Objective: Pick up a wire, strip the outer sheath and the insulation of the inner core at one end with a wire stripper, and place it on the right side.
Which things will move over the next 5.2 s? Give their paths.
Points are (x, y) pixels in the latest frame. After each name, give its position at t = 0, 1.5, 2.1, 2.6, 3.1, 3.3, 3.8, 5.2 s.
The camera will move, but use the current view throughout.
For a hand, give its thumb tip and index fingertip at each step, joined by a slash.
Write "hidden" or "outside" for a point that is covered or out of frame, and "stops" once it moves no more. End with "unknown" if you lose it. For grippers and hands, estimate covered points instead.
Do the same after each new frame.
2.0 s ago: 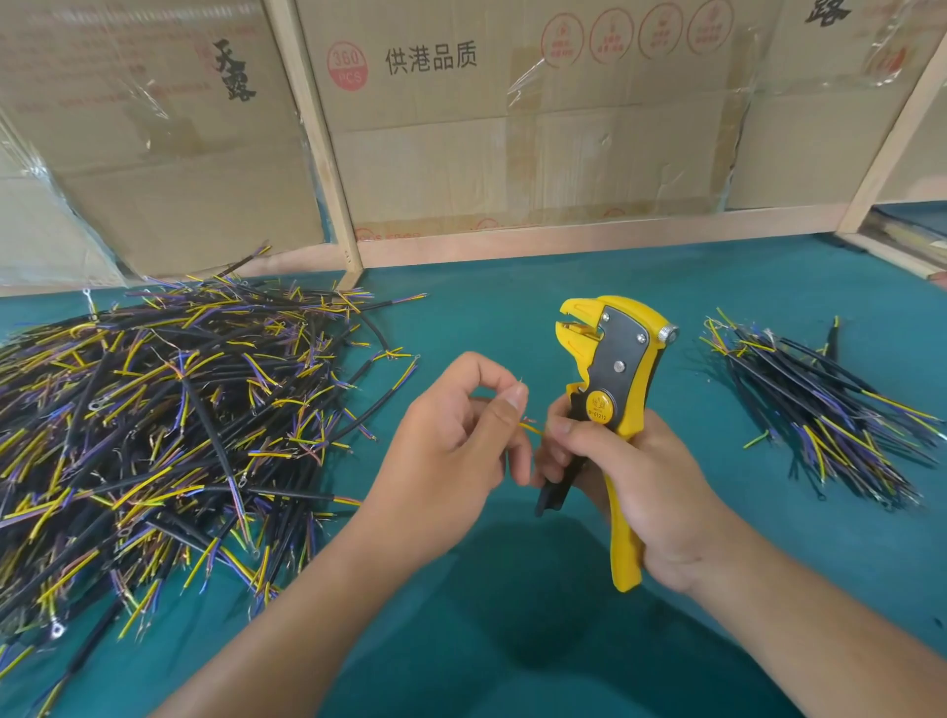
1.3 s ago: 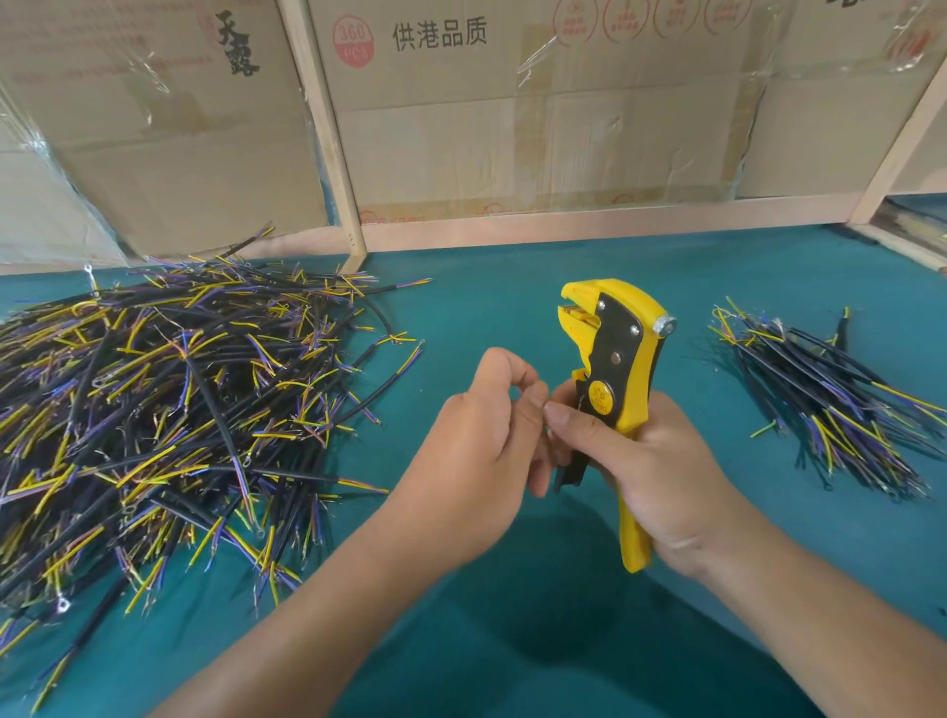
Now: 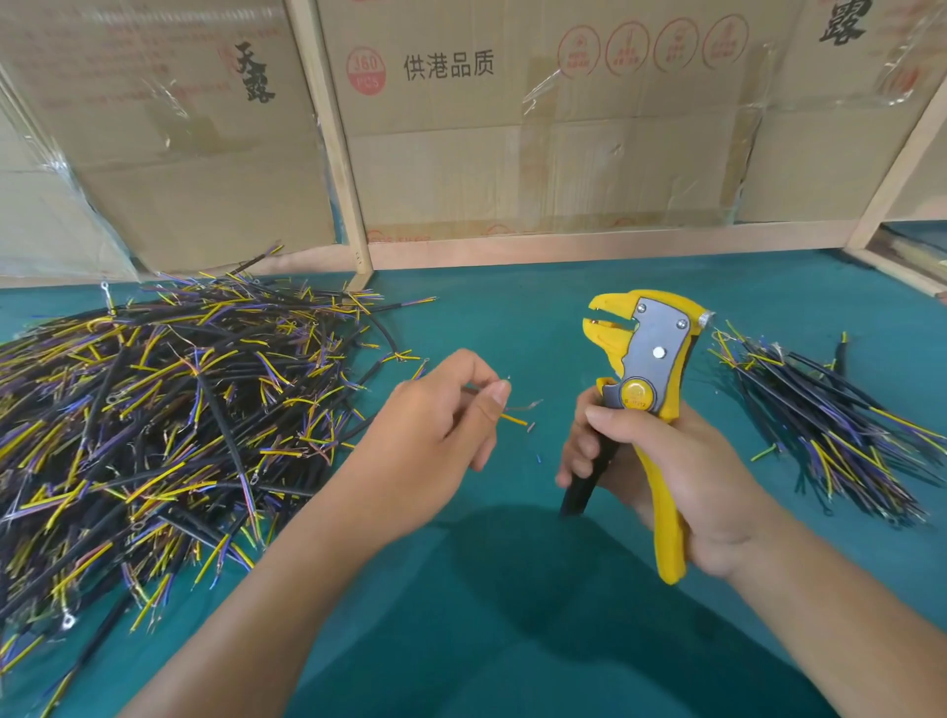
yellow and black wire stripper: (641, 397) (600, 450) (597, 452) (601, 443) (638, 409) (619, 416) stops
black wire with colored cores: (496, 412) (484, 415) (484, 415) (483, 414) (469, 409) (483, 416) (454, 433) (460, 438)
left hand: (500, 386)/(494, 412) (508, 413)/(498, 398) (506, 415)/(494, 398) (502, 417)/(488, 400) (494, 406)/(474, 400) (510, 413)/(487, 409) (530, 436)/(507, 436) (548, 449)/(519, 439)
right hand: (579, 415)/(579, 431) (564, 492)/(568, 515) (551, 466)/(564, 521) (558, 451)/(580, 510) (590, 410)/(582, 456) (567, 427)/(550, 448) (556, 435)/(567, 455) (562, 436)/(572, 457)

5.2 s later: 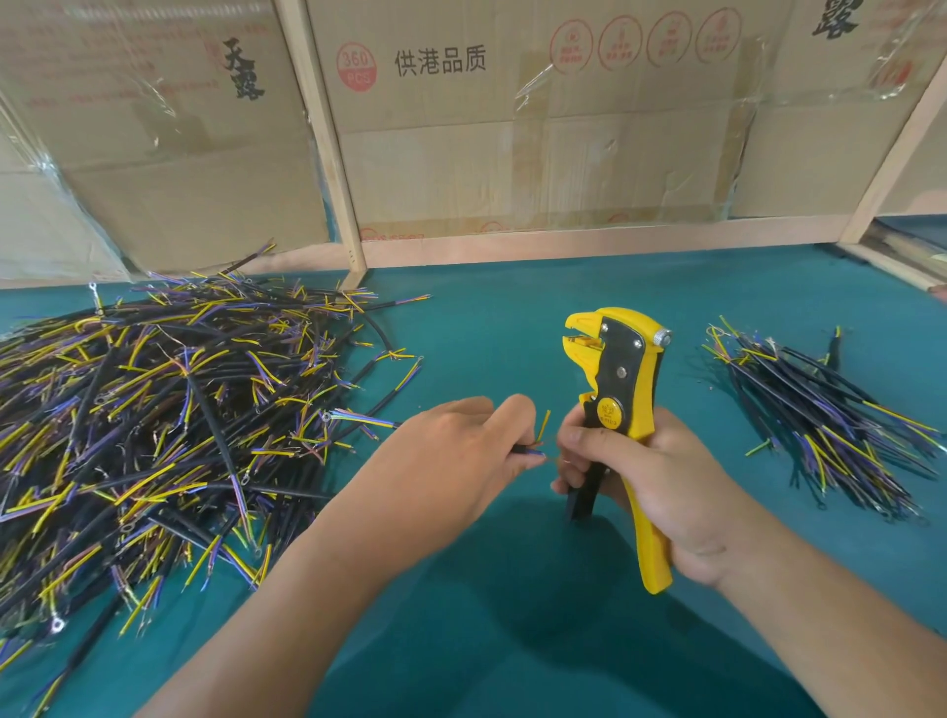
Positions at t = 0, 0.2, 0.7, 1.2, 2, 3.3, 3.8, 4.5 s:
yellow and black wire stripper: (614, 415) (617, 412) (629, 405) (611, 415) (633, 403) (658, 501) (605, 418) (601, 420)
black wire with colored cores: (451, 437) (452, 437) (447, 449) (444, 443) (427, 427) (798, 346) (850, 443) (850, 443)
black wire with colored cores: (374, 410) (374, 410) (374, 410) (374, 410) (374, 410) (374, 410) (381, 413) (545, 426)
left hand: (541, 446)/(512, 437) (541, 440)/(511, 433) (545, 442)/(510, 432) (533, 426)/(498, 421) (518, 399)/(480, 409) (775, 256)/(772, 285) (432, 357)/(407, 359) (518, 388)/(515, 371)
right hand: (556, 434)/(565, 454) (564, 431)/(566, 448) (570, 417)/(578, 435) (557, 438)/(554, 446) (583, 416)/(577, 444) (573, 420)/(560, 434) (570, 437)/(547, 443) (568, 420)/(549, 444)

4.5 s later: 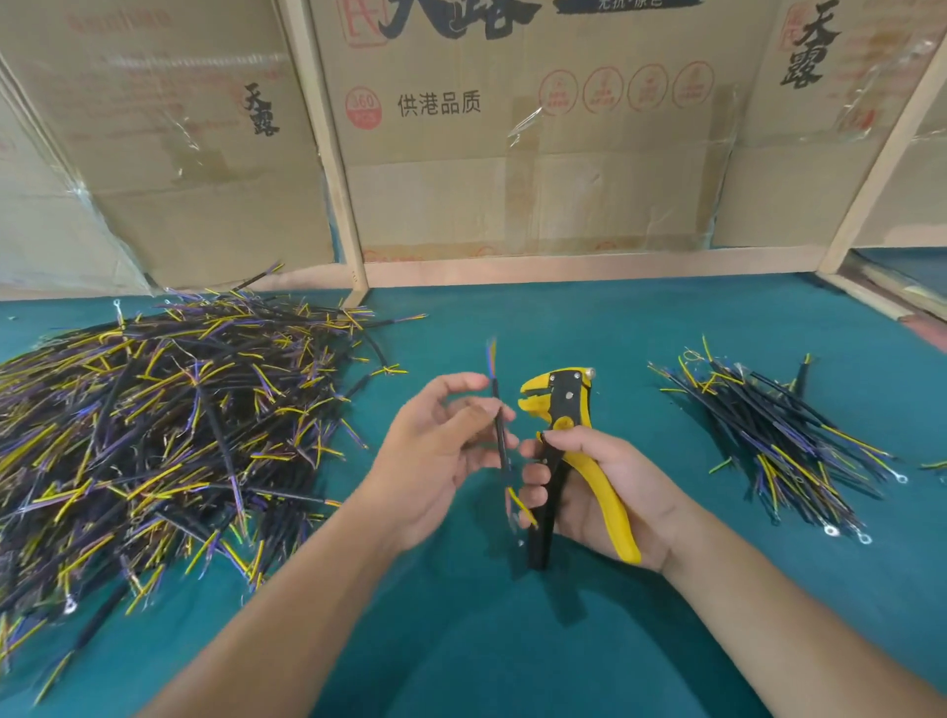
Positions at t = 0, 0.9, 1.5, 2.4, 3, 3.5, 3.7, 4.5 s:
yellow and black wire stripper: (565, 437) (584, 432) (591, 424) (575, 433) (594, 426) (587, 436) (586, 438) (572, 466)
black wire with colored cores: (502, 440) (479, 448) (470, 412) (411, 426) (484, 451) (472, 453) (466, 445) (418, 417)
left hand: (491, 405)/(490, 390) (497, 450)/(494, 452) (476, 416)/(508, 385) (462, 390)/(483, 400) (516, 450)/(509, 447) (508, 443)/(501, 436) (501, 436)/(492, 428) (467, 411)/(456, 402)
right hand: (536, 436)/(518, 457) (539, 449)/(549, 459) (558, 444)/(537, 436) (548, 456)/(526, 451) (541, 432)/(535, 446) (539, 450)/(540, 462) (539, 450)/(536, 465) (539, 507)/(536, 517)

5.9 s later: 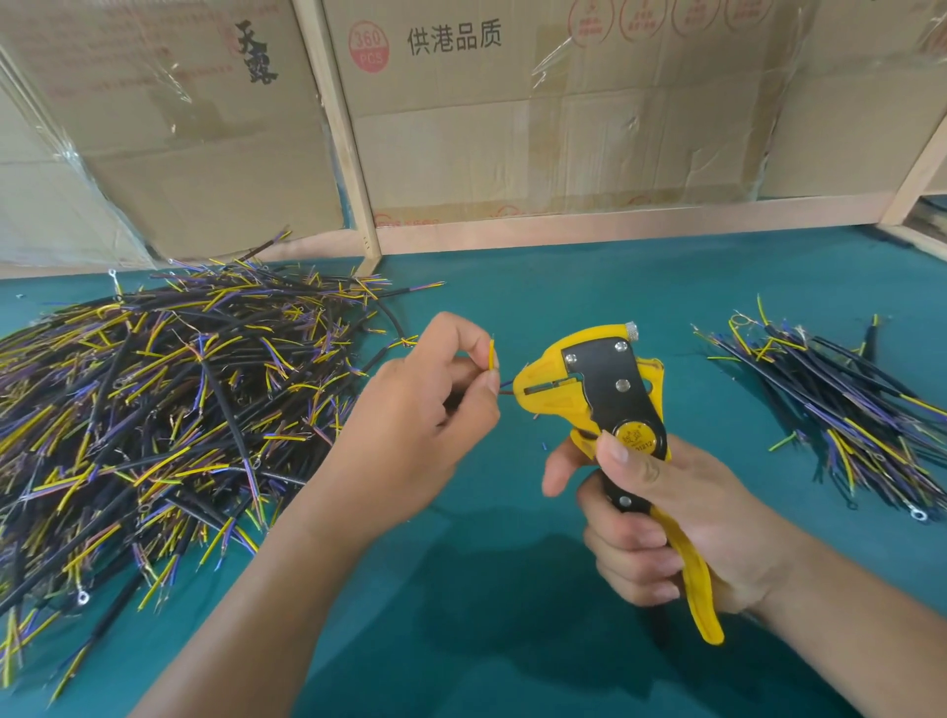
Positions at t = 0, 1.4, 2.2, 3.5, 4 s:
yellow and black wire stripper: (633, 441) (649, 434) (645, 438) (634, 496) (638, 473)
black wire with colored cores: (462, 400) (494, 465) (506, 463) (496, 440) (494, 421)
left hand: (495, 377)/(486, 373) (538, 457)/(534, 459) (575, 470)/(577, 459) (509, 360)/(495, 440) (514, 354)/(489, 410)
right hand: (604, 442)/(547, 486) (590, 445)/(578, 465) (566, 460)/(572, 478) (575, 544)/(594, 560) (571, 507)/(550, 529)

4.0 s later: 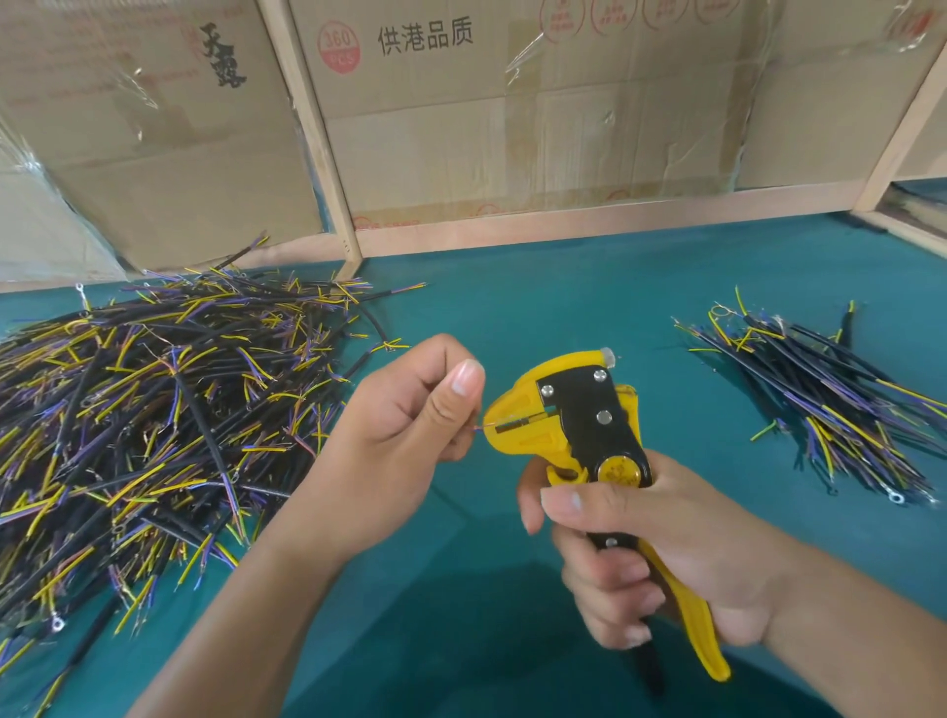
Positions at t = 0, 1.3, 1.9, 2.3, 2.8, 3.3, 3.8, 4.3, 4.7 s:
yellow and black wire stripper: (616, 474) (585, 449) (581, 448) (575, 444) (575, 447) (584, 431) (603, 418) (588, 434) (603, 422)
black wire with colored cores: (471, 426) (661, 315) hidden hidden hidden hidden hidden hidden hidden
black wire with ring terminal: hidden hidden hidden hidden (376, 300) (422, 429) (434, 456) (479, 408) (472, 408)
black wire with colored cores: hidden hidden hidden hidden (495, 262) (513, 407) stops
left hand: (487, 358)/(466, 415) (629, 229)/(633, 232) (518, 294)/(522, 305) (365, 355)/(338, 358) (407, 235)/(418, 244) (454, 376)/(479, 384) (471, 385)/(492, 389) (446, 361)/(456, 356) (487, 370)/(507, 342)
right hand: (548, 512)/(531, 533) (548, 453)/(534, 445) (558, 458)/(525, 449) (552, 453)/(518, 448) (555, 457)/(518, 450) (567, 462)/(512, 426) (565, 422)/(524, 407) (547, 445)/(518, 431) (560, 431)/(530, 416)

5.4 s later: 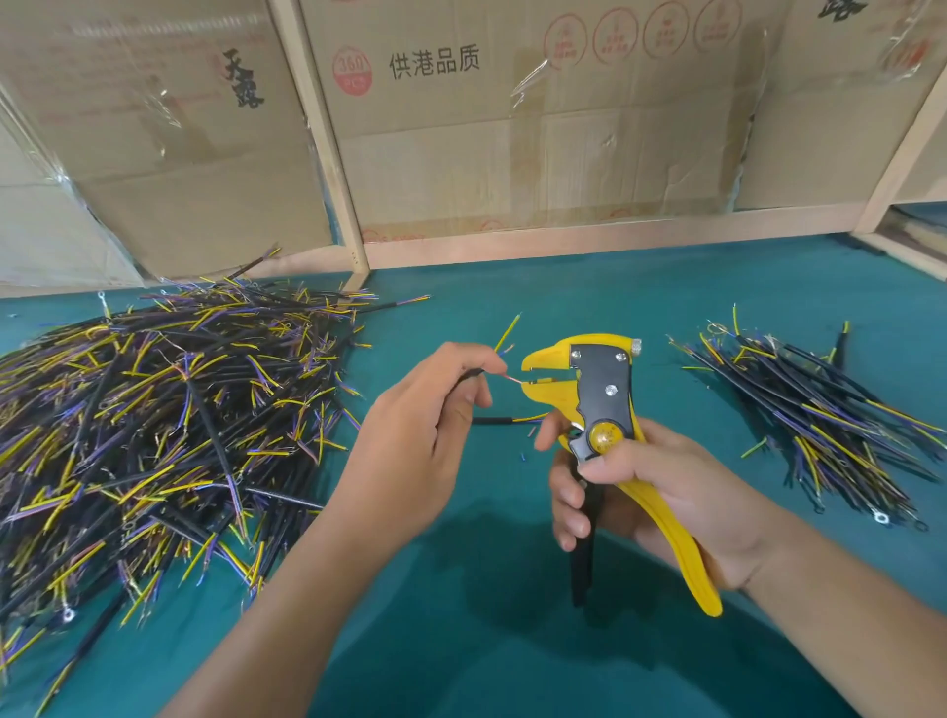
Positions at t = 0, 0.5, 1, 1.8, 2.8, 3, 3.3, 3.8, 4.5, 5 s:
yellow and black wire stripper: (605, 437) (601, 445) (602, 448) (610, 448) (603, 449) (606, 449) (607, 449) (612, 439) (725, 357) (619, 411)
black wire with ring terminal: (451, 397) (460, 397) (468, 402) (473, 413) (466, 411) (467, 412) (466, 412) (464, 416) (355, 374) (415, 409)
left hand: (464, 385)/(500, 368) (474, 388)/(506, 368) (480, 396)/(507, 371) (497, 401)/(514, 376) (489, 395)/(516, 373) (490, 397)/(513, 374) (491, 398)/(516, 376) (496, 398)/(498, 376) (396, 355)/(395, 337) (463, 380)/(467, 390)
right hand: (576, 473)/(535, 448) (573, 483)/(530, 460) (554, 462)/(525, 459) (560, 454)/(531, 467) (563, 451)/(523, 461) (565, 453)/(525, 460) (564, 450)/(523, 464) (580, 451)/(520, 440) (697, 313)/(649, 338) (588, 415)/(550, 415)

